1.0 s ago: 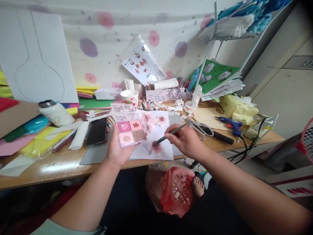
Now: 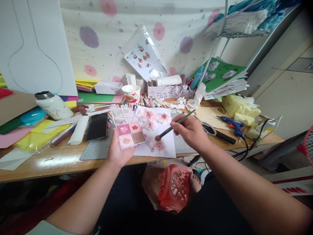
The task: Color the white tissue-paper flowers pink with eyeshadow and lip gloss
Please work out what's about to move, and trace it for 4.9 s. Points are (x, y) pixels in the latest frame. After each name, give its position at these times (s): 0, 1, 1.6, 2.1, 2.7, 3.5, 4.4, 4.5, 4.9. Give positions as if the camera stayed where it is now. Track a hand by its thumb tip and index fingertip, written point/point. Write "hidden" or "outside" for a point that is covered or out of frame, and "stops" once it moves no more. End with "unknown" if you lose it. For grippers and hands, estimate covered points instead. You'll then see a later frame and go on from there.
pink eyeshadow palette: (130, 134) (145, 139) (150, 140) (145, 138) (162, 119) (174, 105) stops
green makeup brush: (175, 125) (181, 113) (182, 122) (158, 125) (184, 86) (161, 109) stops
white sheet with tissue-paper flowers: (155, 133) (155, 133) (155, 133) (155, 133) (155, 133) (152, 131) outside outside outside
left hand: (114, 126)/(129, 121) (129, 128)/(149, 128) (135, 128)/(154, 129) (133, 129)/(150, 127) (129, 115)/(128, 116) (137, 116)/(135, 113) outside unknown
right hand: (171, 125)/(172, 129) (174, 113)/(171, 114) (172, 130)/(169, 129) (157, 152)/(153, 143) (177, 104)/(178, 99) (166, 109)/(168, 109) (86, 136)/(91, 131) (74, 147)/(80, 142) (86, 144)/(91, 142)

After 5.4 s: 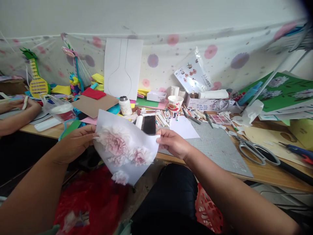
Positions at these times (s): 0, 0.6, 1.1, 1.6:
white sheet with tissue-paper flowers: (126, 147) (130, 144) (197, 134) (210, 141)
left hand: (102, 133)/(102, 133) (111, 125)/(113, 127) (168, 107)/(167, 108) (190, 119)/(188, 120)
right hand: (154, 136)/(155, 139) (163, 128)/(159, 128) (217, 106)/(213, 107) (218, 118)/(217, 118)

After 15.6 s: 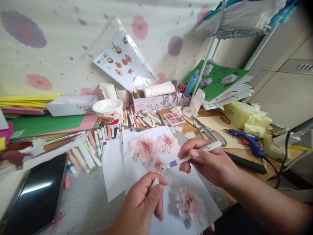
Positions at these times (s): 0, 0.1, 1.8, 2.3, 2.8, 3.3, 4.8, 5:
white marker with purple band: (193, 155) (192, 161) (182, 217) (91, 160) hidden hidden hidden hidden
black smartphone: (37, 194) (37, 194) (37, 194) (37, 194) outside outside hidden hidden
right hand: (190, 153)/(182, 159) (187, 157)/(185, 162) (187, 205)/(182, 192) (184, 191)/(175, 181) (186, 199)/(180, 194) (183, 203)/(177, 199) (194, 183)/(187, 181) (196, 180)/(190, 177)

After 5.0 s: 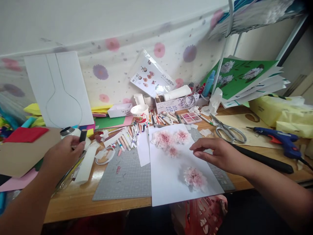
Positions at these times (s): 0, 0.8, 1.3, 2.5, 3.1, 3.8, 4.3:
pink lip gloss tube: (78, 148) (171, 155) (171, 157) (174, 157) (180, 167) (180, 171) (180, 172)
black lip gloss cap with wand: (83, 136) (183, 149) (181, 148) (194, 140) stops
left hand: (86, 140)/(85, 140) (175, 156)/(165, 164) (175, 159)/(163, 166) (174, 157)/(167, 167) (180, 167)/(168, 176) (180, 172)/(169, 179) (180, 173)/(170, 180)
right hand: (193, 153)/(191, 154) (179, 150)/(181, 152) (180, 154)/(178, 150) (189, 140)/(192, 142) (192, 138)/(195, 139) (190, 142)/(191, 141) (191, 141)/(193, 141)

